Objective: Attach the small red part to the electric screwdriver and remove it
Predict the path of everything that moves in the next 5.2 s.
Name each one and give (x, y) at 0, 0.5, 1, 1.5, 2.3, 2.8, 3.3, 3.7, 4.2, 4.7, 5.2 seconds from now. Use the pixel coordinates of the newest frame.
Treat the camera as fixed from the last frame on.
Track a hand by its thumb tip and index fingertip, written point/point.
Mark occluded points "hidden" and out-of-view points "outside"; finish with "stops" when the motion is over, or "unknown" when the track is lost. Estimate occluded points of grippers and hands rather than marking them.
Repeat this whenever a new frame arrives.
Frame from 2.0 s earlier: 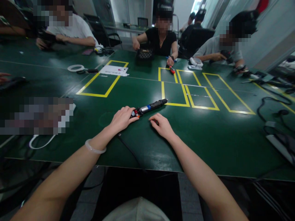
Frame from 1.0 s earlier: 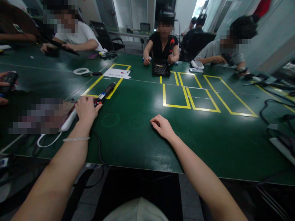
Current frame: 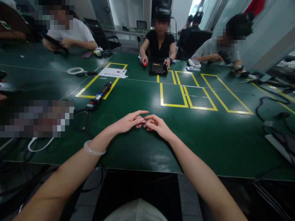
black and blue electric screwdriver: (100, 96) (100, 96) (100, 96) (100, 96) (101, 97) (124, 100) (149, 112) (153, 113) (153, 113) (149, 111) (119, 99)
small red part: (143, 122) (145, 123) (145, 123) (145, 122) (145, 123) (145, 123) (147, 122) (146, 123) (146, 122) (140, 119) (113, 108)
left hand: (145, 119)/(149, 113) (145, 122)/(144, 124) (145, 125)/(144, 122) (139, 119)/(137, 116) (101, 108)/(91, 106) (121, 114)/(115, 107) (141, 125)/(139, 115) (144, 127)/(143, 117) (147, 126)/(144, 117) (140, 122)/(138, 113) (115, 110)/(108, 104)

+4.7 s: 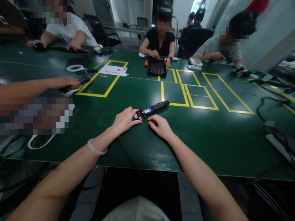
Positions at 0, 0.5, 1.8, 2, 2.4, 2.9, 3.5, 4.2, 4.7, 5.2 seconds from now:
black and blue electric screwdriver: (150, 110) (119, 97) (102, 93) stops
small red part: (140, 118) (113, 106) hidden hidden (130, 109) (145, 122) stops
left hand: (141, 121)/(139, 112) (116, 108)/(109, 103) (99, 101)/(95, 98) (99, 100)/(96, 97) (130, 104)/(133, 103) (148, 117)/(150, 113) (147, 121)/(146, 119) (147, 122)/(146, 120) (114, 101)/(110, 95) (102, 106)/(93, 104)

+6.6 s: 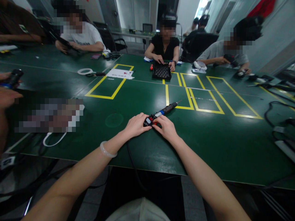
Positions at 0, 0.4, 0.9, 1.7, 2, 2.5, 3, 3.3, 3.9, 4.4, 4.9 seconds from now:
black and blue electric screwdriver: (160, 114) (161, 114) (161, 113) (134, 102) (112, 95) (106, 94) stops
small red part: (153, 123) (152, 123) (153, 122) (125, 110) (107, 105) (103, 104) (112, 105) (118, 105) (151, 123) stops
left hand: (151, 127)/(149, 118) (151, 127)/(149, 118) (154, 123)/(150, 117) (128, 112)/(122, 106) (111, 105)/(100, 104) (106, 106)/(97, 98) (103, 102)/(99, 100) (117, 101)/(119, 100) (152, 118)/(154, 118) (154, 124)/(152, 123) (153, 124)/(152, 121)

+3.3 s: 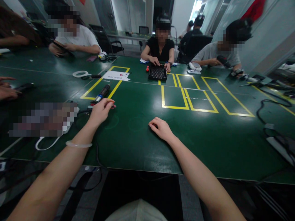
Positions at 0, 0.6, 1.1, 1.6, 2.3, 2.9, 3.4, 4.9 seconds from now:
small red part: (113, 107) (146, 124) (148, 122) stops
left hand: (113, 102)/(114, 102) (147, 119)/(150, 118) (149, 124)/(148, 123) (148, 124)/(147, 122) (148, 125)/(148, 121) (147, 123)/(147, 123) (147, 123)/(147, 122) (137, 112)/(137, 112)
right hand: (151, 125)/(149, 127) (147, 126)/(148, 123) (149, 123)/(150, 120) stops

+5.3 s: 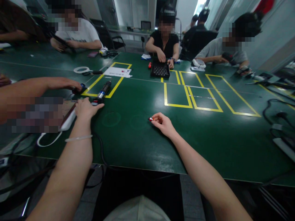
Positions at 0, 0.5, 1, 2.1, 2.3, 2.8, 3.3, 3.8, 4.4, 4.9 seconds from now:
black and blue electric screwdriver: (102, 94) (107, 95) (141, 102) (156, 111) (156, 111) (156, 110) (150, 107) (119, 95) (100, 92) (101, 91)
small red part: (151, 119) (150, 120) (150, 120) (149, 120) (149, 120) (149, 119) (140, 114) (113, 103) hidden hidden
left hand: (103, 105)/(88, 100) (109, 107)/(99, 105) (135, 115)/(130, 108) (149, 124)/(146, 115) (149, 124)/(146, 115) (149, 121)/(145, 114) (140, 116)/(138, 109) (115, 104)/(109, 102) (103, 100)/(93, 96) (100, 97)/(97, 95)

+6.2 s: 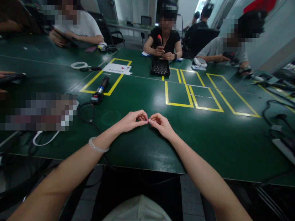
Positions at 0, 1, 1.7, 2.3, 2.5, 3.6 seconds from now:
black and blue electric screwdriver: (100, 90) (100, 90) (101, 90) (130, 97) (142, 104) (154, 111)
left hand: (148, 123)/(147, 121) (118, 99)/(114, 92) (105, 100)/(94, 99) (127, 110)/(123, 103) (137, 117)/(135, 108) (148, 125)/(145, 115)

